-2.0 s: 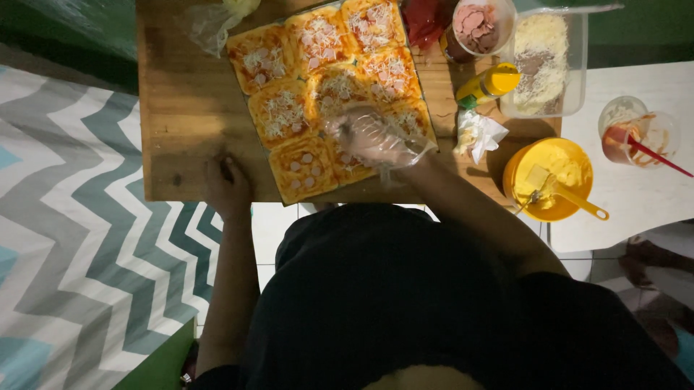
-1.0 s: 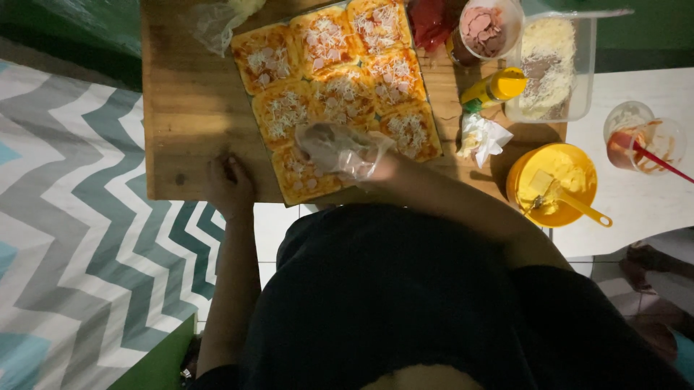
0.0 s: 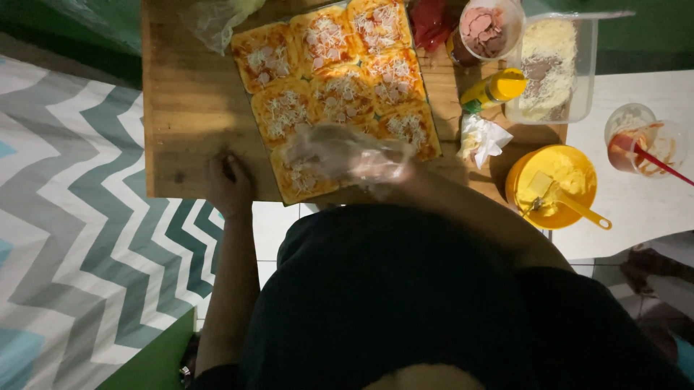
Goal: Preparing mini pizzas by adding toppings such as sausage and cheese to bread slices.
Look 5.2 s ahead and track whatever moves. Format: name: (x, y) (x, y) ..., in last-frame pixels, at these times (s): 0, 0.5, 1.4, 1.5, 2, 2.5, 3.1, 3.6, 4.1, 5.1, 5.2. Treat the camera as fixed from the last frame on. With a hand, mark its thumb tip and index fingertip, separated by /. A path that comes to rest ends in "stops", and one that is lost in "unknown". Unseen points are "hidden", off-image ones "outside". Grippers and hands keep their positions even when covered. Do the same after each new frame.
pinch of shredded cheese: hidden hidden (546, 94) (559, 82) (365, 124) (319, 134) (306, 161) (300, 129) (308, 121) (285, 169) (283, 167)
right hand: (297, 177)/(273, 160) (575, 60)/(576, 48) (546, 88)/(546, 88) (564, 77)/(561, 84) (493, 157)/(374, 117) (341, 142)/(314, 131) (362, 142)/(300, 153) (361, 132)/(299, 116) (368, 126)/(298, 109) (367, 144)/(304, 139) (362, 143)/(296, 138)

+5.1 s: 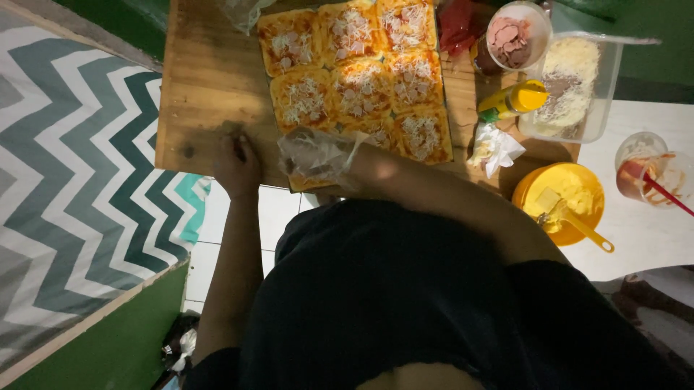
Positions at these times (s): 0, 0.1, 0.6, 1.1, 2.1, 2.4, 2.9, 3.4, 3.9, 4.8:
pinch of shredded cheese: (293, 160) (291, 158) (289, 129) (317, 162) (317, 162) (317, 162) hidden hidden hidden hidden
pinch of shredded cheese: hidden hidden hidden hidden (552, 118) (565, 110) (580, 111) (577, 104) (612, 94) (382, 66)
right hand: (385, 145)/(324, 133) (381, 144)/(316, 132) (386, 127)/(310, 119) (637, 47)/(645, 41) (541, 112)/(548, 114) (564, 106)/(563, 106) (571, 115)/(580, 102) (578, 109)/(582, 110) (617, 95)/(607, 93) (443, 93)/(398, 50)

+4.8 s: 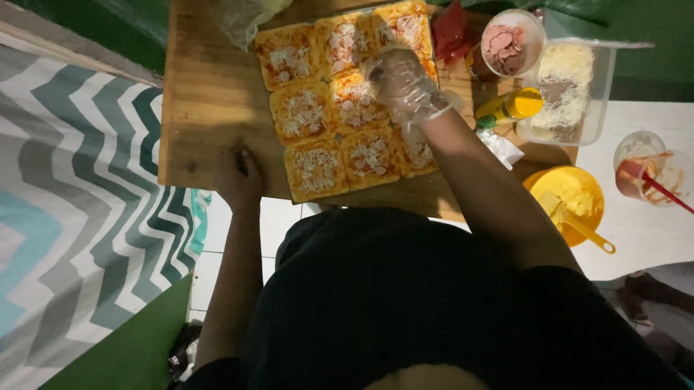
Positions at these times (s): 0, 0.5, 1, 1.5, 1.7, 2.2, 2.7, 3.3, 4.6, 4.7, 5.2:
pinch of shredded cheese: (372, 74) (431, 73) (440, 79) (412, 92) (404, 90) (403, 85) hidden hidden hidden hidden hidden
pinch of shredded cheese: hidden hidden hidden hidden hidden hidden hidden (548, 114) (562, 109) (572, 112) (437, 149)
right hand: (433, 98)/(387, 58) (466, 58)/(439, 54) (472, 79)/(438, 70) (468, 83)/(421, 76) (480, 102)/(431, 65) (482, 105)/(416, 70) (486, 57)/(464, 34) (552, 105)/(555, 110) (565, 105)/(561, 108) (573, 119)/(572, 123) (431, 155)/(422, 147)

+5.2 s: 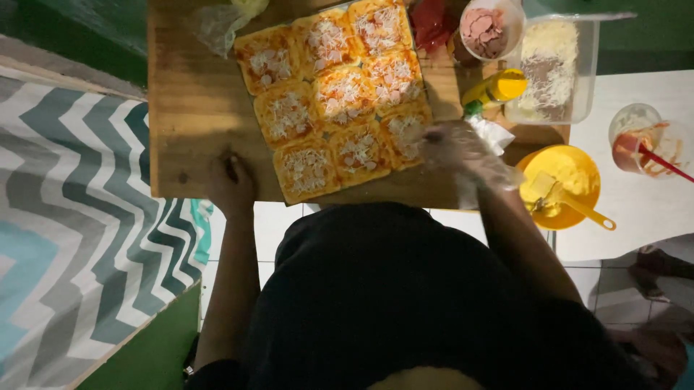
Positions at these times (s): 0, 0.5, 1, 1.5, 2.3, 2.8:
pinch of shredded cheese: (427, 141) (399, 144) (383, 143) (379, 122) (332, 46) (331, 44)
right hand: (421, 147)/(412, 140) (395, 153)/(390, 147) (378, 149)/(371, 139) (450, 145)/(390, 107) (351, 38)/(346, 38) (330, 48)/(328, 53)

